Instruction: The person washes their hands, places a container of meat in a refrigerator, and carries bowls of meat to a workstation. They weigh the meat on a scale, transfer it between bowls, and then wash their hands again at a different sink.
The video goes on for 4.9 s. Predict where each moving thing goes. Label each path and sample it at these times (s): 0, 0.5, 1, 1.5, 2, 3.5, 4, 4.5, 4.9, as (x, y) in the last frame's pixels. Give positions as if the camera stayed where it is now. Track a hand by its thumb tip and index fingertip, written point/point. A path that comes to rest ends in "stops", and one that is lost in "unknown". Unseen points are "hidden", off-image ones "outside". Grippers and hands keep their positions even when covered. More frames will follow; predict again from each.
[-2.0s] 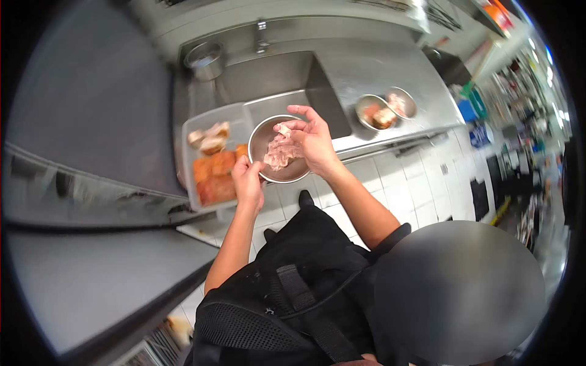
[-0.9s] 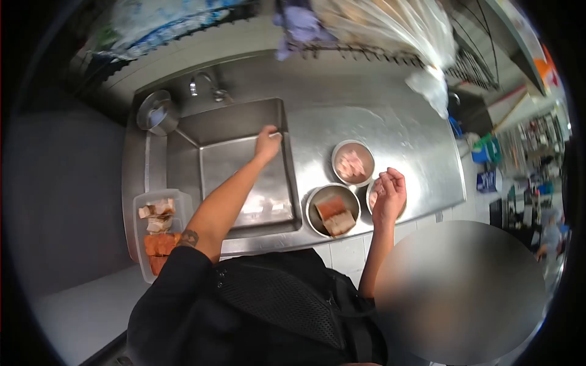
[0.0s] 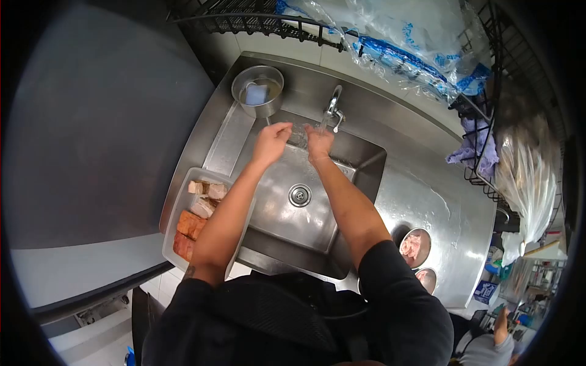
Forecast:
clear plastic container of pork: (199, 220) (199, 220) (199, 220) (199, 220) (199, 220) (173, 289) (115, 253) (117, 200) (119, 199)
refrigerator door: (80, 290) (80, 290) (80, 290) (80, 290) (80, 290) (72, 250) (59, 237) (59, 237) (51, 233)
left hand: (289, 127)/(290, 124) (319, 129)/(326, 136) (311, 128)/(317, 134) (302, 131)/(305, 140) (299, 211)/(296, 205) (128, 284)/(118, 276) (104, 275)/(116, 268) (140, 289)/(146, 283) (141, 288)/(132, 278)
right hand: (309, 124)/(307, 129) (320, 132)/(312, 130) (319, 133)/(314, 135) (309, 137)/(304, 141) (336, 134)/(330, 141) (188, 317)/(191, 299) (125, 276)/(127, 268) (112, 215)/(121, 204) (148, 247)/(154, 239)

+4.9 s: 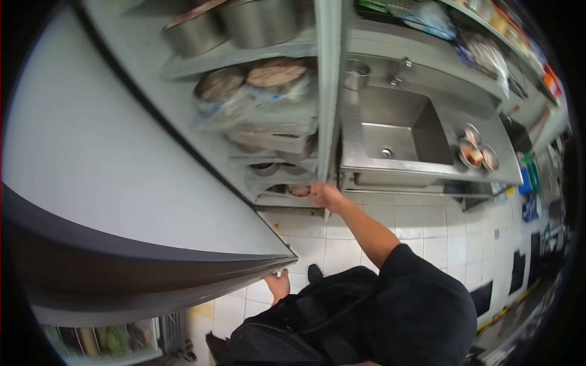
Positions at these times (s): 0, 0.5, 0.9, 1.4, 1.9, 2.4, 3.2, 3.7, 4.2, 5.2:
small steel bowl of raw meat: (472, 135) (472, 135) (472, 135) (472, 135) (472, 135) (475, 142) (529, 201) (542, 227) (552, 217) (565, 203)
steel bowl for raw meat slices: (490, 158) (490, 158) (490, 158) (489, 159) (488, 132) (489, 133) (540, 203) (549, 232) (554, 234) hidden
steel bowl for pork belly: (471, 154) (471, 154) (471, 154) (471, 152) (462, 138) (475, 122) (532, 185) (545, 213) (553, 220) (565, 195)
refrigerator door: (128, 201) (295, 121) (354, 99) hidden hidden hidden hidden hidden hidden hidden
pork belly block with orange skin: hidden (470, 152) (470, 152) (469, 149) (459, 136) (471, 120) (531, 183) (544, 213) (551, 220) (564, 195)
pale roast pork belly block: hidden (477, 157) (477, 157) (474, 158) (466, 144) (477, 128) (530, 189) (542, 216) (550, 221) (564, 197)
heap of raw meat slices: (487, 158) (487, 158) (487, 158) (488, 159) (486, 129) (489, 132) (540, 201) (549, 230) (554, 232) hidden
left hand: (286, 269)/(268, 263) (357, 207)/(334, 195) (449, 168)/(444, 168) (463, 152)/(459, 155) (454, 141)/(453, 141) (469, 125)/(467, 126) (529, 180)/(528, 181) (542, 207)/(542, 208) (552, 213)/(552, 213) (564, 190)/(564, 191)
right hand: (316, 183)/(313, 183) (431, 275)/(429, 277) (478, 219)/(471, 221) (489, 160)/(484, 163) (488, 138)/(483, 138) (487, 137)/(482, 135) (538, 203)/(536, 200) (547, 230)/(546, 227) (553, 232)/(552, 230) (566, 203)/(566, 200)

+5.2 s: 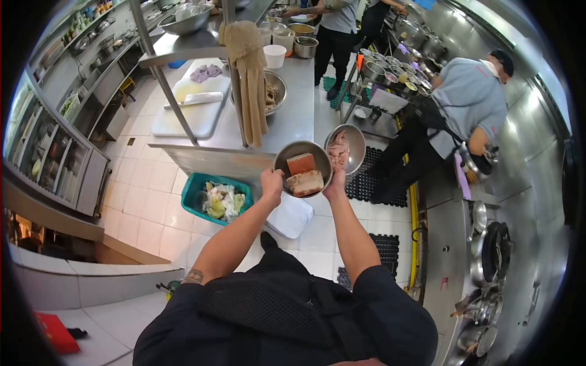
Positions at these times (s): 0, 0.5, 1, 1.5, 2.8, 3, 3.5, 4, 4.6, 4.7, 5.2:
small steel bowl of raw meat: (328, 165) (285, 127) (285, 127) (285, 127) hidden hidden hidden hidden hidden hidden hidden
steel bowl for raw meat slices: (346, 149) (336, 142) (317, 180) (164, 169) (169, 110) (181, 95) (203, 34) (203, 25) outside stops
steel bowl for pork belly: (302, 169) (285, 141) (195, 172) (129, 160) (189, 57) (190, 53) (186, 46) hidden hidden hidden hidden
pork belly block with orange skin: (300, 164) (283, 147) (209, 180) (140, 167) (191, 89) (191, 89) hidden hidden hidden hidden hidden
pale roast pork belly block: (305, 182) (292, 161) (213, 194) (145, 171) (175, 90) (175, 90) hidden hidden hidden hidden hidden
heap of raw meat slices: (339, 149) (331, 143) (314, 185) (166, 173) (170, 116) (183, 100) (204, 37) (203, 28) outside stops
left hand: (281, 172)/(282, 175) (265, 154)/(266, 155) (186, 187)/(188, 186) (127, 175)/(129, 175) (184, 63)/(185, 60) (185, 59)/(185, 59) (183, 46)/(181, 50) (190, 20)/(191, 22) (168, 54)/(167, 55) (168, 53)/(168, 54) (199, 24)/(199, 25)
right hand: (331, 162)/(322, 157) (322, 145)/(317, 140) (302, 187)/(299, 189) (167, 178)/(167, 181) (164, 117)/(166, 118) (177, 102)/(179, 103) (194, 40)/(194, 42) (199, 27)/(199, 30) outside stops

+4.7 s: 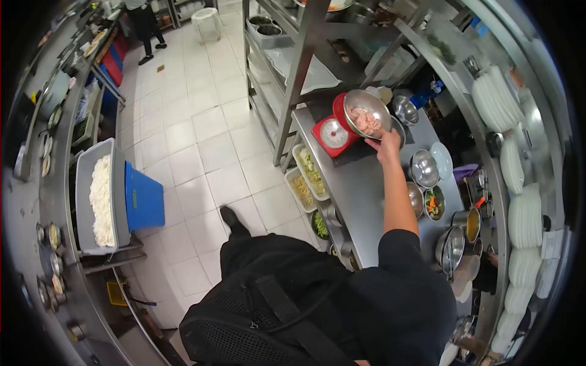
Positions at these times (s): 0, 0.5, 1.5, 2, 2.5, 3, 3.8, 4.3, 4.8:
steel bowl for raw meat slices: (367, 113) (368, 117) (354, 97) (354, 97) (366, 102) (360, 101) (359, 105) (357, 102) (356, 99)
heap of raw meat slices: (365, 121) (361, 118) (356, 110) stops
left hand: (209, 305)/(209, 305) (164, 165)/(165, 167) (178, 98)/(178, 96) (201, 103)/(204, 100) (352, 96)/(346, 97) (342, 99)/(338, 95) (343, 89)/(339, 94) (342, 88)/(339, 92) (339, 87)/(337, 91)
right hand: (378, 125)/(381, 120) (383, 128)/(387, 135) (299, 143)/(306, 148) (347, 122)/(354, 127) (352, 110)/(374, 112) (374, 95)/(379, 94) (376, 94)/(379, 90) (372, 98)/(375, 96) (378, 94)/(378, 91)

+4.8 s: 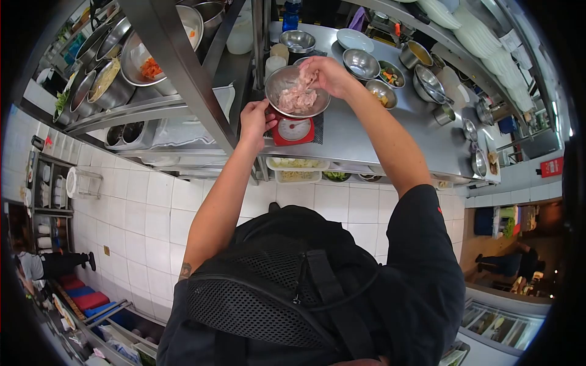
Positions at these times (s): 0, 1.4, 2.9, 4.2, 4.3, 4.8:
shiny steel mixing bowl: (313, 67) (313, 67) (364, 81) (193, 215) (193, 213) (171, 156)
heap of raw meat slices: (297, 99) (286, 91) (287, 96) stops
small clump of raw meat: (307, 76) (325, 63) (365, 93) (213, 211) (212, 210) (180, 164)
left hand: (266, 98)/(268, 102) (268, 100)/(266, 102) (305, 141)/(302, 134) (178, 235)/(177, 224) (178, 236)/(176, 227) (152, 258)/(149, 259)
right hand: (307, 67)/(301, 64) (332, 44)/(336, 51) (389, 73)/(394, 73) (196, 201)/(202, 194) (195, 196)/(201, 189) (183, 149)/(187, 148)

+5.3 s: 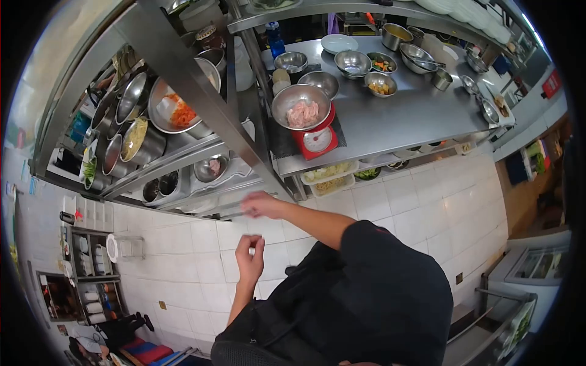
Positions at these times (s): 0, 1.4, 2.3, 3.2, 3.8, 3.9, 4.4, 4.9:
steel bowl for raw meat slices: (301, 108) (219, 250) (317, 110) (336, 113) (324, 106) stops
heap of raw meat slices: (302, 113) (240, 231) (419, 215) (360, 106) (303, 115) (305, 115) (311, 114) (311, 114)
left hand: (261, 238)/(260, 238) (219, 259)/(217, 266) (301, 118)/(298, 122) (282, 120)/(285, 130) (299, 122)/(299, 124) (299, 123)/(299, 124) (290, 117)/(294, 123) (289, 114)/(291, 122)
right hand: (244, 203)/(244, 203) (227, 231)/(218, 230) (433, 216)/(426, 200) (367, 100)/(367, 103) (301, 112)/(294, 106) (303, 109)/(295, 103) (312, 98)/(300, 94) (315, 91)/(304, 88)

